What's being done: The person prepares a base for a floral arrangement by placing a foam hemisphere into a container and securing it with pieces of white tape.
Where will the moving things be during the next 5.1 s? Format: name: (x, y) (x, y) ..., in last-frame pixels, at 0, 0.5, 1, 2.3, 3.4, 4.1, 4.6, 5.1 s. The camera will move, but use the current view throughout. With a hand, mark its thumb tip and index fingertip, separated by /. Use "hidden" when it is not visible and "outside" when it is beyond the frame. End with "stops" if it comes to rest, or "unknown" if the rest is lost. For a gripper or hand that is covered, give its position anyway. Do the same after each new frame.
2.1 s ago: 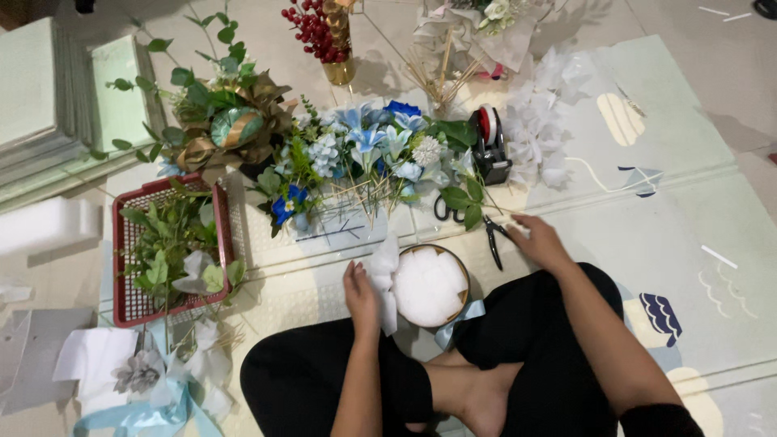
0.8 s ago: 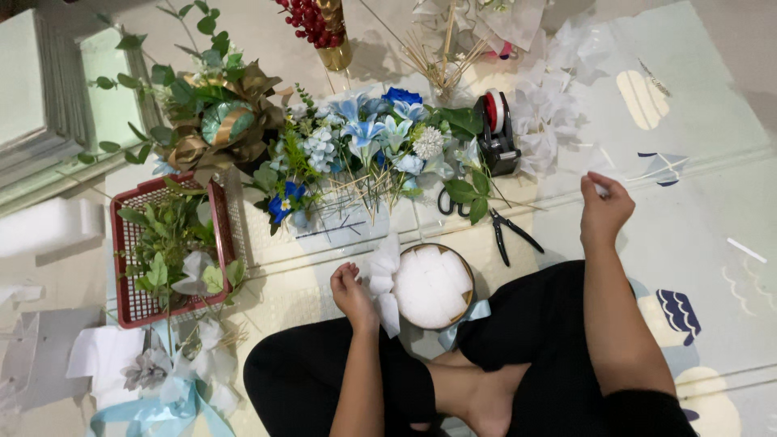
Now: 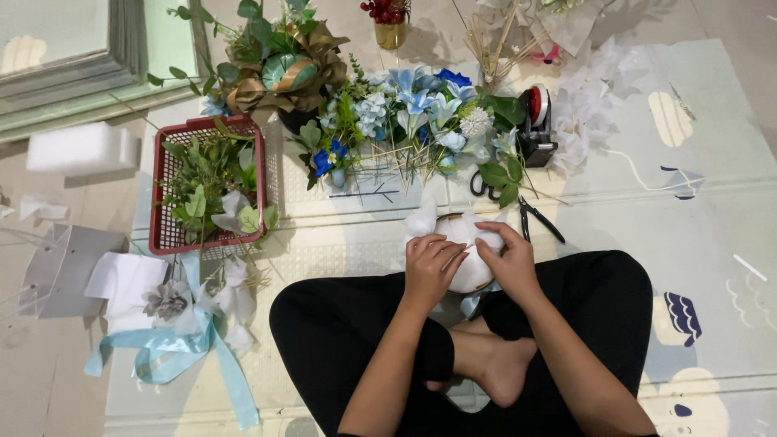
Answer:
white fabric tuft on a pick: (467, 234) (459, 227) (484, 213) (435, 200) (428, 206) (424, 206) (434, 206) (425, 207)
left hand: (467, 253)/(466, 246) (458, 249)/(457, 244) (436, 233)/(435, 217) (423, 228)/(418, 221) (424, 230)/(416, 219) (426, 226)/(414, 211) (432, 226)/(430, 209) (428, 224)/(420, 197)
right hand: (477, 245)/(477, 225) (459, 250)/(465, 242) (468, 232)/(475, 230) (444, 227)/(447, 218) (441, 228)/(444, 217) (436, 229)/(436, 221) stops

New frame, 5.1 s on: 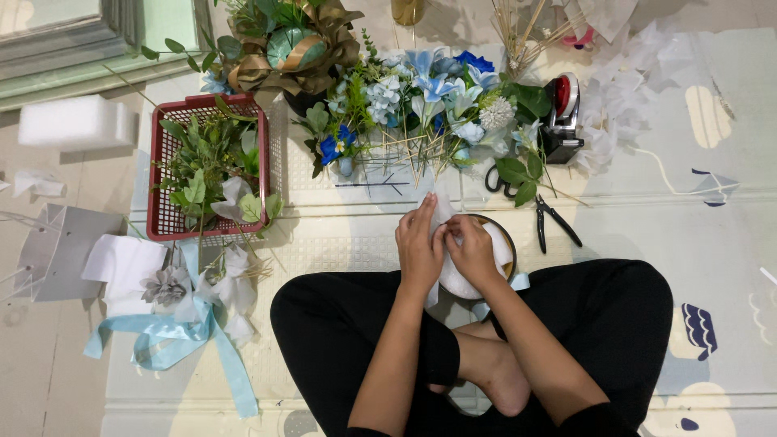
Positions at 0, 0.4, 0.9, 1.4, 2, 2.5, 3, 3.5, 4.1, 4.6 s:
left hand: (442, 225)/(435, 197) (441, 226)/(442, 220) (432, 234)/(440, 224) (431, 238)/(438, 227) (434, 236)/(439, 228) (438, 236)/(439, 230) (437, 238)/(440, 231) (440, 242)/(442, 232) (439, 246)/(440, 234) (425, 241)/(425, 226)
right hand: (447, 233)/(450, 224) (447, 235)/(444, 228) (444, 234)/(441, 231) (443, 235)/(440, 233) (444, 237)/(442, 234) (443, 236)/(441, 233) (441, 237)/(443, 232) (441, 237)/(440, 235) stops

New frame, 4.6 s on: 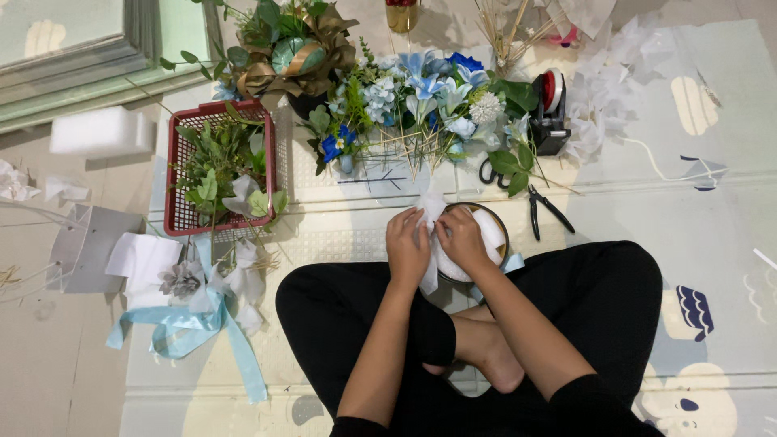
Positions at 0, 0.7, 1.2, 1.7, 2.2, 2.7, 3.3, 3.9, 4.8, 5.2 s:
bunch of white fabric tufts: (600, 107) (600, 107) (600, 107) (600, 107) (600, 107) (600, 107) (602, 102) (610, 172) (610, 181) (620, 177)
left hand: (422, 224)/(422, 210) (434, 234)/(432, 209) (405, 225)/(409, 209) (430, 221)/(426, 205) (426, 220)/(420, 207) (372, 217)/(380, 211) (373, 214)/(382, 207) (375, 213)/(386, 207) stops
right hand: (438, 223)/(439, 223) (445, 228)/(437, 215) (465, 218)/(463, 196) (502, 225)/(498, 213) (501, 222)/(494, 215) (573, 170)/(582, 155) (572, 125)/(581, 78) (609, 173)/(615, 155) (619, 182)/(638, 169) (618, 174)/(625, 175)

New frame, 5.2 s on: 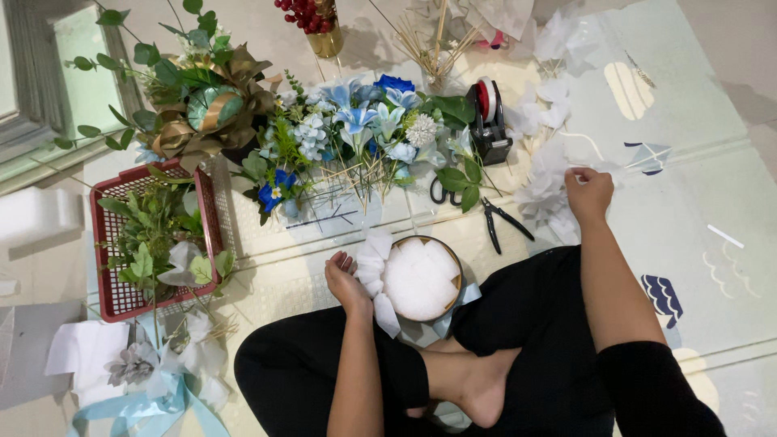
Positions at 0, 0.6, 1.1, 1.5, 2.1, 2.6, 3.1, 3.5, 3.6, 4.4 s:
white fabric tuft on a pick: (568, 158) (588, 146) (533, 193) (450, 238) (437, 251) (617, 189) (660, 180) stops
left hand: (327, 262)/(341, 254) (326, 263)/(339, 255) (353, 261)/(345, 255) (417, 278)/(406, 263) (424, 275)/(416, 261) (335, 264)/(340, 255) (338, 270)/(341, 259) stops
right hand: (565, 172)/(572, 173) (586, 175)/(593, 172) (550, 207)/(554, 204) (474, 241)/(473, 233) (460, 253)/(458, 240) (620, 210)/(633, 200) (597, 202)/(589, 195) (581, 203)/(576, 200) (581, 203)/(580, 199) (582, 206)/(585, 206)

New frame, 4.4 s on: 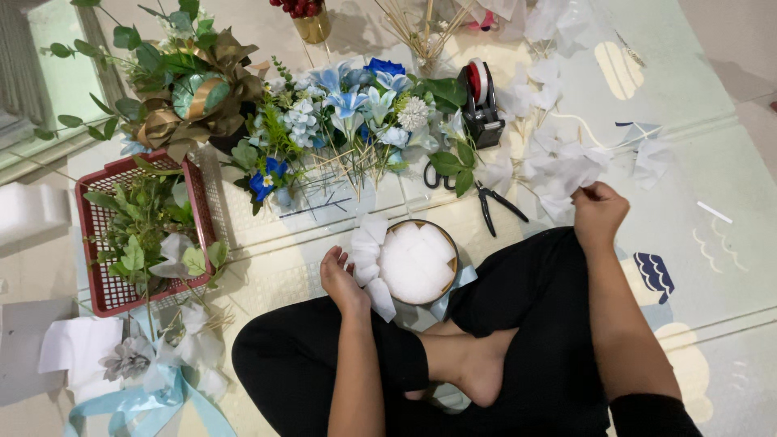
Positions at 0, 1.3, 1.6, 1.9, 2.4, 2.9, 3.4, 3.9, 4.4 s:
white fabric tuft on a pick: (579, 168) (500, 169) (501, 171) (437, 194) (380, 217) stops
left hand: (330, 258)/(336, 248) (378, 239)/(377, 233) stops
right hand: (572, 186)/(575, 186) (533, 188)/(531, 191) (514, 199)/(515, 193) (429, 226)/(433, 218) (393, 230)/(395, 226) stops

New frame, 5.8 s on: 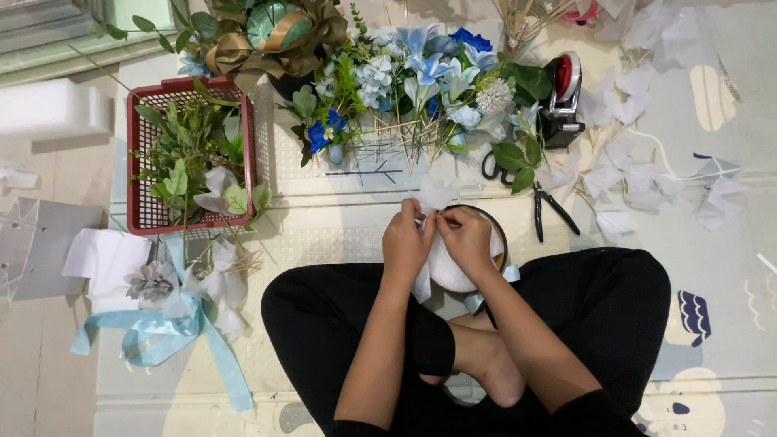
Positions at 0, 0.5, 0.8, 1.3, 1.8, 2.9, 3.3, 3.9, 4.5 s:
left hand: (431, 218)/(420, 211) (435, 218)/(440, 206) (436, 214)/(436, 211) (437, 216)/(435, 218) (435, 222)/(434, 218) (429, 220)/(434, 221) (432, 222)/(436, 218) (428, 225)/(431, 212) (431, 222)/(436, 199)
right hand: (438, 218)/(442, 217) (440, 220)/(441, 218) (440, 222)/(440, 219) (439, 222)/(440, 221) (441, 221)/(439, 216) (441, 225)/(438, 218) (440, 224)/(438, 218) (437, 222)/(439, 220) (494, 235)/(502, 214)

